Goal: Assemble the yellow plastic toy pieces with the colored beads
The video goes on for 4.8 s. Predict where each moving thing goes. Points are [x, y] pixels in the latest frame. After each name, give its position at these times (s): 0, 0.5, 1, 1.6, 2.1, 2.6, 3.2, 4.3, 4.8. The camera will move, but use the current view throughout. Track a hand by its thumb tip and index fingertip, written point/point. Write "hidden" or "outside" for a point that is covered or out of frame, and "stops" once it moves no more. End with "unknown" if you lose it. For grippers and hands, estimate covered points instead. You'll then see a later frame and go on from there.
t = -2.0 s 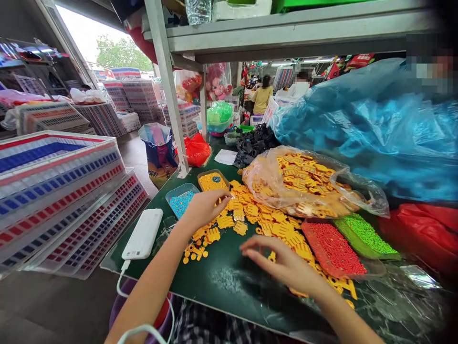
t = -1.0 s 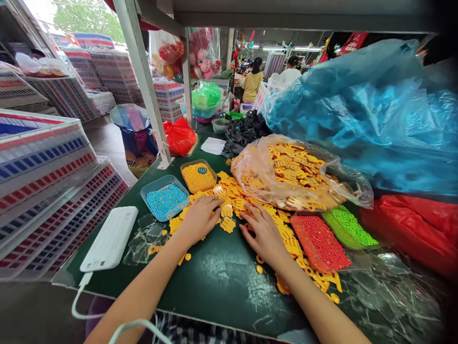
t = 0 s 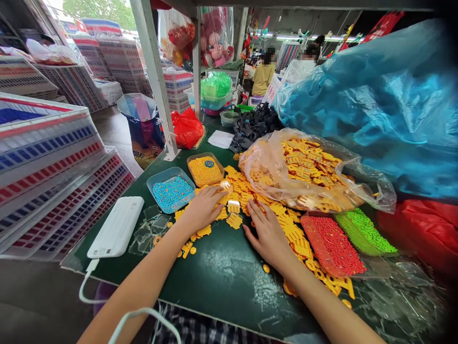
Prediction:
left hand: [222, 204]/[228, 194] [233, 227]/[235, 214] [235, 229]/[245, 210] [235, 234]/[242, 210] [238, 237]/[243, 211] [240, 240]/[242, 214] [240, 239]/[241, 215] [238, 237]/[240, 218] [238, 236]/[240, 218]
right hand: [245, 225]/[244, 203] [246, 227]/[245, 205] [250, 222]/[248, 206] [247, 226]/[243, 213] [248, 223]/[245, 211] [248, 226]/[244, 213] [245, 230]/[241, 217] [243, 234]/[239, 221] [244, 232]/[239, 221]

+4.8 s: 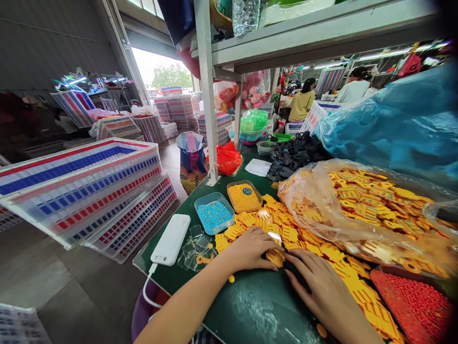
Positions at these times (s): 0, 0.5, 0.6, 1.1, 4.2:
left hand: [282, 273]/[284, 253] [281, 271]/[283, 251] [282, 272]/[283, 251] [280, 255]/[285, 252] [242, 222]/[245, 210]
right hand: [289, 271]/[282, 256] [288, 274]/[281, 261] [288, 274]/[280, 261] [290, 268]/[283, 252] [267, 295]/[263, 296]

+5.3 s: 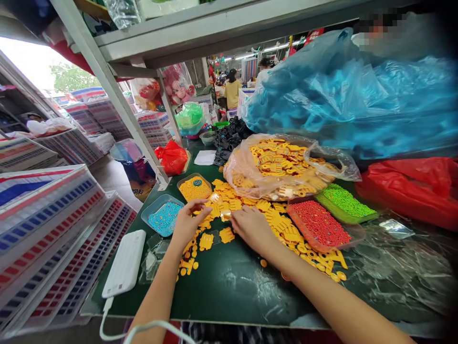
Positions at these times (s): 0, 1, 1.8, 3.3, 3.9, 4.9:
yellow plastic toy piece with ring handle: [227, 235] [238, 240] [231, 246] [233, 246] [233, 246] [230, 241]
left hand: [212, 209]/[207, 204] [232, 246]/[241, 250] [170, 199]/[172, 199] [239, 233]/[236, 238] [238, 238]/[238, 237] [178, 204]/[181, 207]
right hand: [232, 220]/[233, 224] [237, 250]/[241, 240] [234, 252]/[237, 245] [235, 250]/[236, 239] [234, 251]/[235, 242] [234, 252]/[237, 236]

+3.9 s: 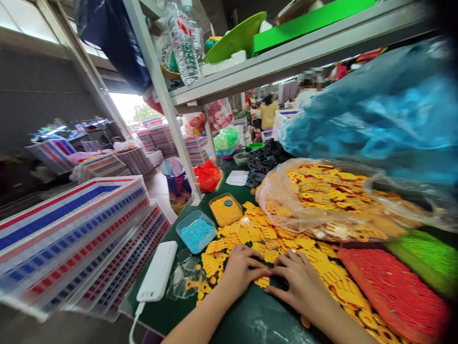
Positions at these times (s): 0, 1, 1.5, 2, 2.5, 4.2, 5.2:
left hand: [269, 272]/[269, 271] [210, 221]/[212, 223] [203, 217]/[201, 218] [207, 231]/[205, 234] [264, 266]/[265, 269] [241, 223]/[238, 224] [264, 276]/[267, 275]

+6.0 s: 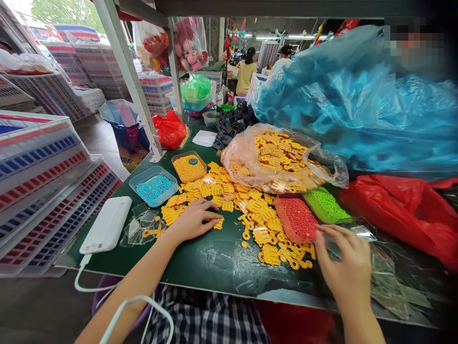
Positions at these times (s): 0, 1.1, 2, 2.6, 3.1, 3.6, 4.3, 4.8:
left hand: [218, 221]/[223, 219] [213, 203]/[211, 206] [214, 214]/[212, 216] [212, 213]/[211, 217] [213, 209]/[210, 211] [212, 213]/[210, 214] [199, 182]/[198, 184] [200, 180]/[200, 183]
right hand: [312, 234]/[311, 227] [328, 239]/[323, 231] [302, 218]/[302, 217] [303, 220]/[303, 218] [310, 216]/[307, 213] [301, 219]/[300, 221] [222, 236]/[225, 239] [216, 228]/[219, 229]

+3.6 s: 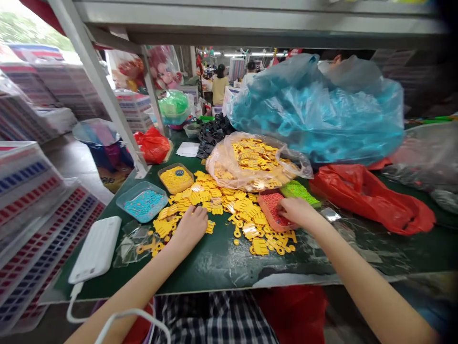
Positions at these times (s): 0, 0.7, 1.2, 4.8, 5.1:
left hand: [203, 219]/[202, 221] [188, 192]/[188, 194] [189, 190]/[189, 193] [199, 215]/[202, 215] [209, 233]/[209, 220]
right hand: [281, 211]/[281, 213] [215, 238]/[219, 240] [209, 232]/[212, 233] unknown

